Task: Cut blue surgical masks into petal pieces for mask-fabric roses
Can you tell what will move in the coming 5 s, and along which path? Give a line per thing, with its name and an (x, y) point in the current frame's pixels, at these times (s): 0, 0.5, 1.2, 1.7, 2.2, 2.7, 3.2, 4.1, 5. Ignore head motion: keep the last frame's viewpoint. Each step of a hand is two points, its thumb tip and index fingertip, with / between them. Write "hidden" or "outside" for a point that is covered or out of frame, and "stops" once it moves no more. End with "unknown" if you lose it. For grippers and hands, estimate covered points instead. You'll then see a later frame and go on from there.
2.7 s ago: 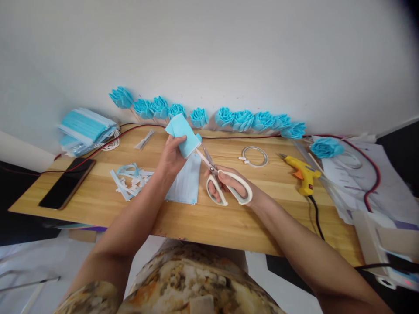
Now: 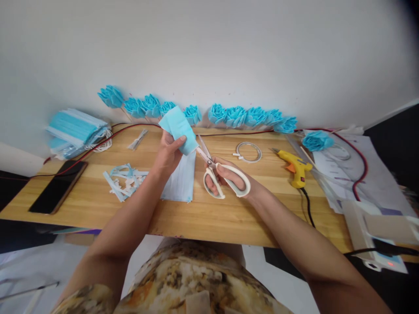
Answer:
folded blue mask fabric: (179, 130) (177, 129) (177, 128) (180, 130) (180, 130) (179, 129) (182, 132) (181, 130) (186, 136)
left hand: (188, 136)/(178, 119) (188, 135)/(175, 116) (186, 134)/(178, 121) (189, 137)/(180, 119) (191, 138)/(181, 125) (191, 138)/(180, 127) (193, 140)/(183, 126) (193, 142)/(186, 131) (201, 149)/(196, 128)

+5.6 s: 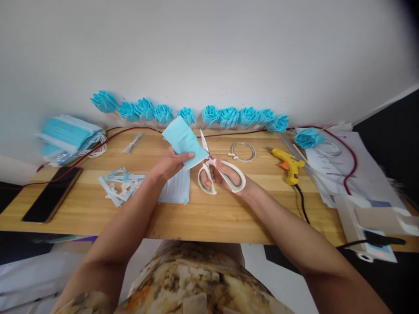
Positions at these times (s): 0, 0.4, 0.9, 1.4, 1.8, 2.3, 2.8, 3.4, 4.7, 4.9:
white-handled scissors: (210, 161) (210, 161) (209, 161) (209, 161) (206, 164) (198, 172) stops
folded blue mask fabric: (185, 141) (187, 140) (185, 140) (184, 140) (183, 141) (180, 145) stops
left hand: (196, 153)/(193, 133) (187, 139)/(186, 137) (187, 137)/(185, 137) (186, 136)/(182, 134) (180, 137)/(179, 136) (176, 141)/(178, 145) (174, 136)/(177, 139) stops
right hand: (216, 159)/(206, 168) (214, 159)/(205, 167) (214, 160)/(204, 166) (212, 159)/(204, 164) (208, 164)/(201, 168) (199, 173)/(195, 174) (200, 173)/(194, 174) (202, 173)/(195, 173) (198, 173)/(196, 174) (198, 172)/(196, 175)

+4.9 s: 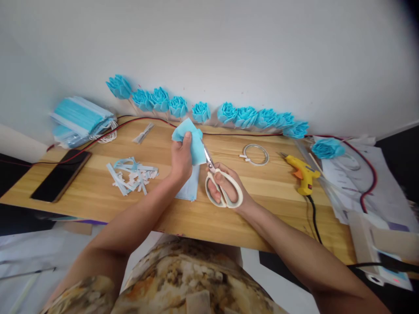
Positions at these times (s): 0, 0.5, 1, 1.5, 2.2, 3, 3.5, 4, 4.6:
folded blue mask fabric: (191, 140) (190, 138) (189, 140) (181, 135) (186, 137) (181, 136) (181, 135) (181, 134) (184, 136)
left hand: (192, 129)/(193, 135) (195, 128)/(192, 130) (192, 129)/(188, 131) (185, 124)/(182, 130) (187, 125)/(186, 132) (182, 123)/(183, 131) unknown
right hand: (214, 171)/(208, 173) (224, 164)/(206, 173) (222, 164)/(205, 175) (221, 167)/(205, 180) (220, 165)/(205, 178) (221, 171)/(204, 180) (220, 179)/(206, 183) (218, 175)/(207, 180) (219, 171)/(209, 178)

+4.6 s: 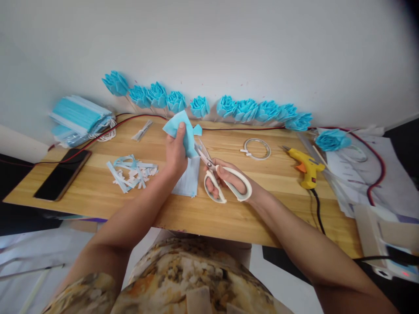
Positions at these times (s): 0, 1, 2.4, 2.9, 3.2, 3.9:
white-handled scissors: (213, 168) (212, 167) (213, 166) (212, 167) (212, 166) (236, 147)
right hand: (218, 165)/(209, 173) (217, 164)/(206, 171) (215, 163)/(206, 167) (211, 166)/(206, 169) (211, 167)/(207, 169) (222, 157)/(225, 145)

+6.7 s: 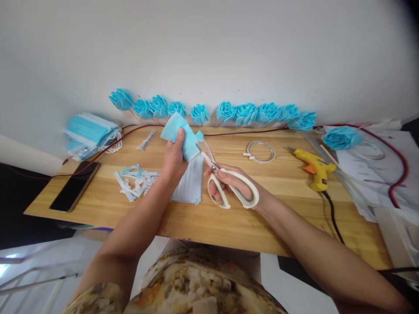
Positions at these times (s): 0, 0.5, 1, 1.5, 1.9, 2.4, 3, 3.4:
white-handled scissors: (216, 171) (217, 169) (218, 168) (219, 166) (219, 166) (220, 164) stops
folded blue mask fabric: (181, 135) (185, 137) (187, 138) (190, 137) stops
left hand: (182, 126)/(181, 131) (188, 127)/(188, 131) (191, 128)/(192, 132) (194, 132)/(195, 135) (203, 141)/(194, 133) (202, 140)/(193, 134) (204, 141)/(194, 137) (196, 133)/(195, 133)
right hand: (214, 170)/(205, 176) (216, 169)/(206, 175) (215, 167)/(208, 173) (218, 165)/(209, 172) stops

